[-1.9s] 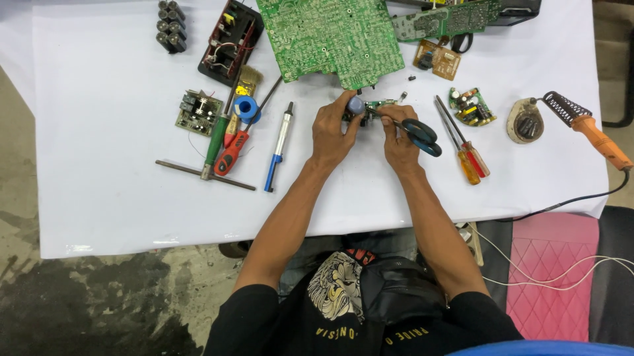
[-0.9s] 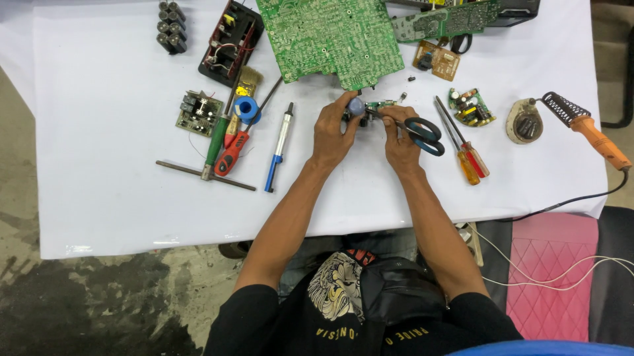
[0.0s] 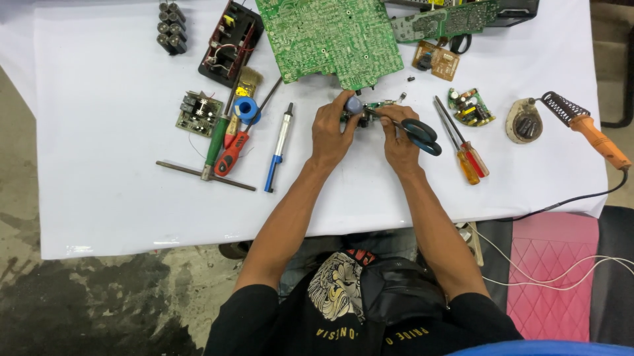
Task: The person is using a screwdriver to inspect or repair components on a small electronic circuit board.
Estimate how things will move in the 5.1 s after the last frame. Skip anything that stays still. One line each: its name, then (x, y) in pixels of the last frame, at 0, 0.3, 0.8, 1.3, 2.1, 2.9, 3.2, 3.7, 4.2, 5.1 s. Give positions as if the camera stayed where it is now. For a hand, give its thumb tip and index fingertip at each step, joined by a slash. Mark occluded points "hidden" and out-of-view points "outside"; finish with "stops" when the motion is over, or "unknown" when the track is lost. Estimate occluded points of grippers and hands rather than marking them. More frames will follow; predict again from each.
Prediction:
black and blue handled scissors: (412, 132) (413, 134) (423, 128) (422, 130) (416, 134) (416, 132) (419, 131) (417, 128) (394, 115) (388, 96)
screwdriver with round blue-grey handle: (354, 105) (356, 105) (359, 111) (359, 110) (359, 111) (358, 109) (358, 109) (339, 106) (333, 103) (331, 102)
small narrow green circuit board with knobs: (373, 108) (374, 108) (378, 108) (379, 107) (378, 104) (378, 102) (378, 102) (368, 105) (357, 109) (354, 107)
left hand: (359, 113)/(352, 91) (362, 115)/(354, 92) (364, 118)/(359, 95) (363, 118)/(359, 95) (365, 118)/(360, 96) (361, 116)/(357, 95) (361, 116)/(356, 96) (346, 113)/(337, 92) (342, 109)/(331, 89) (340, 109)/(328, 88)
right hand: (384, 116)/(378, 111) (385, 116)/(379, 110) (401, 115)/(394, 113) (397, 114)/(391, 112) (389, 115)/(385, 112) (395, 113)/(392, 109) (395, 113)/(390, 110) (392, 113)/(382, 109) (369, 104)/(362, 105) (368, 94)/(359, 97)

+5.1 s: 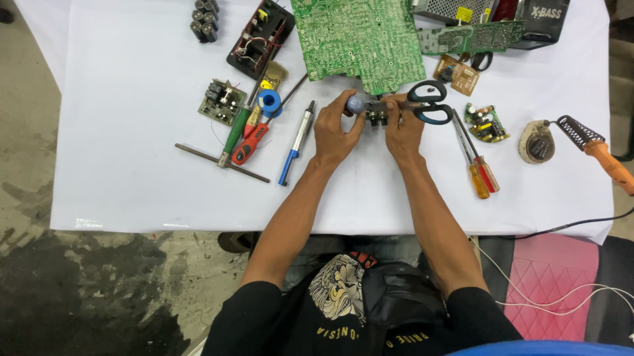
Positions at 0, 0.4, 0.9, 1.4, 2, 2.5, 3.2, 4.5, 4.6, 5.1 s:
black and blue handled scissors: (411, 104) (421, 114) (428, 126) (421, 128) (418, 129) (436, 128) (427, 126) (439, 132) (431, 129) (445, 132)
screwdriver with round blue-grey handle: (355, 104) (358, 105) (361, 107) (361, 108) (361, 107) (360, 108) (360, 108) (367, 113) stops
small narrow green circuit board with knobs: (377, 111) (381, 111) (384, 110) (384, 110) (382, 110) (385, 109) (385, 111) (388, 110) stops
left hand: (362, 112)/(355, 90) (365, 112)/(359, 90) (366, 116)/(362, 93) (366, 115)/(362, 94) (366, 115)/(361, 92) (366, 116)/(362, 94) (365, 116)/(361, 93) (369, 120)/(371, 98) stops
right hand: (392, 100)/(383, 102) (401, 106)/(392, 107) (406, 113)/(397, 111) (399, 114)/(390, 110) (391, 116)/(386, 110) (417, 112)/(407, 110) (406, 112)/(400, 113) (420, 116)/(412, 114) (412, 115)/(405, 114) (425, 116)/(416, 114)

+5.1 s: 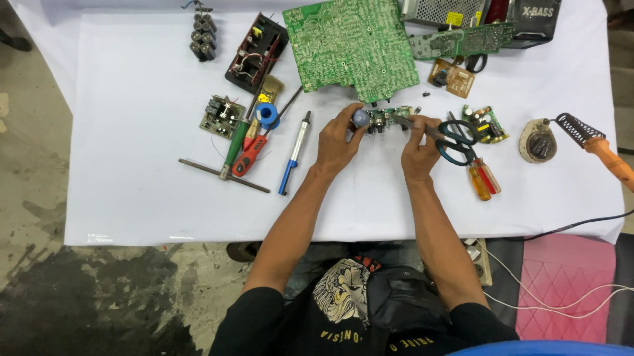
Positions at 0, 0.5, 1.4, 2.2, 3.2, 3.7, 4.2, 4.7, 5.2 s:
screwdriver with round blue-grey handle: (361, 118) (362, 119) (362, 117) (361, 118) (364, 119) (377, 109) (370, 111) (376, 114) (376, 114)
left hand: (364, 126)/(362, 104) (366, 128)/(364, 105) (368, 125)/(364, 103) (368, 125)/(364, 104) (369, 126)/(367, 104) (380, 121)/(382, 96) (378, 121)/(375, 100) (380, 123)/(379, 99) (381, 124)/(381, 99)

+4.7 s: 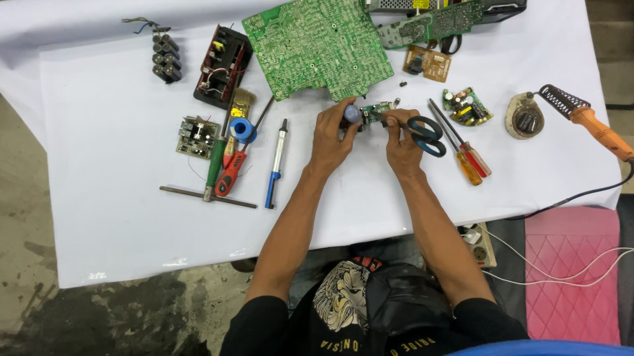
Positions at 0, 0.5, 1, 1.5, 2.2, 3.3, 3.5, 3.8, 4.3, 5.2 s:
black and blue handled scissors: (415, 131) (414, 131) (414, 136) (421, 129) (433, 113) (425, 120) (421, 124) (422, 128) (419, 125) (416, 128)
right hand: (390, 117)/(384, 114) (389, 117)/(384, 114) (391, 119)/(386, 117) (398, 117)/(389, 117) (411, 104)/(401, 105) (400, 111)/(392, 112) (394, 115)/(387, 114) stops

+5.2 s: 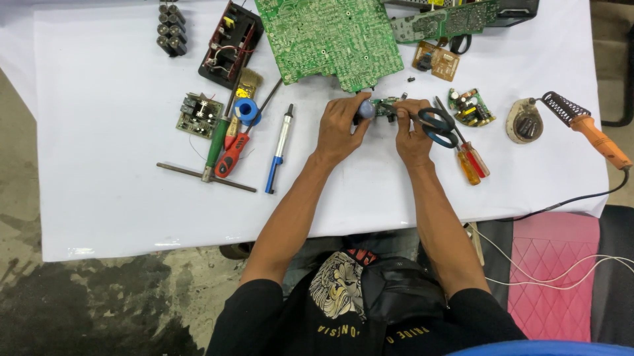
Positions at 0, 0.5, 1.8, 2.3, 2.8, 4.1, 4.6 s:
black and blue handled scissors: (424, 122) (426, 121) (437, 115) (436, 117) (438, 115) (423, 121) (425, 121)
right hand: (403, 108)/(396, 106) (404, 108)/(397, 108) (418, 101)/(410, 102) (415, 102)/(407, 105) (416, 101)/(407, 103) (403, 108)/(396, 109) (403, 109)/(397, 110)

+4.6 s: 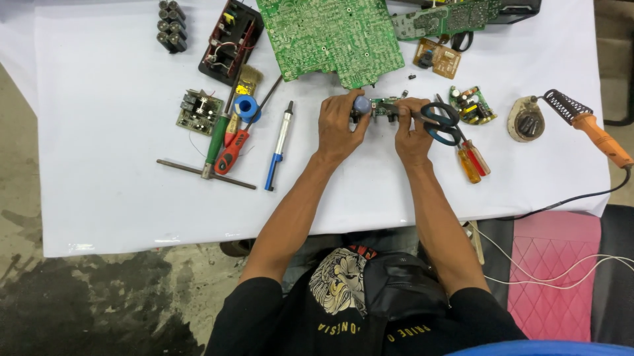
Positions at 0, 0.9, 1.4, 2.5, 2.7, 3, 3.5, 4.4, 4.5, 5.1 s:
black and blue handled scissors: (425, 119) (426, 119) (411, 123) (428, 120) (428, 116) (426, 117) (427, 119) (428, 116) (429, 117) (437, 120)
right hand: (403, 106)/(397, 108) (405, 107)/(398, 108) (386, 112)/(383, 109) (406, 108)/(396, 108) (407, 104)/(398, 106) (408, 104)/(398, 105) (408, 105)/(398, 105) (410, 104)/(400, 104) (410, 104)/(401, 105) (418, 106)/(409, 106)

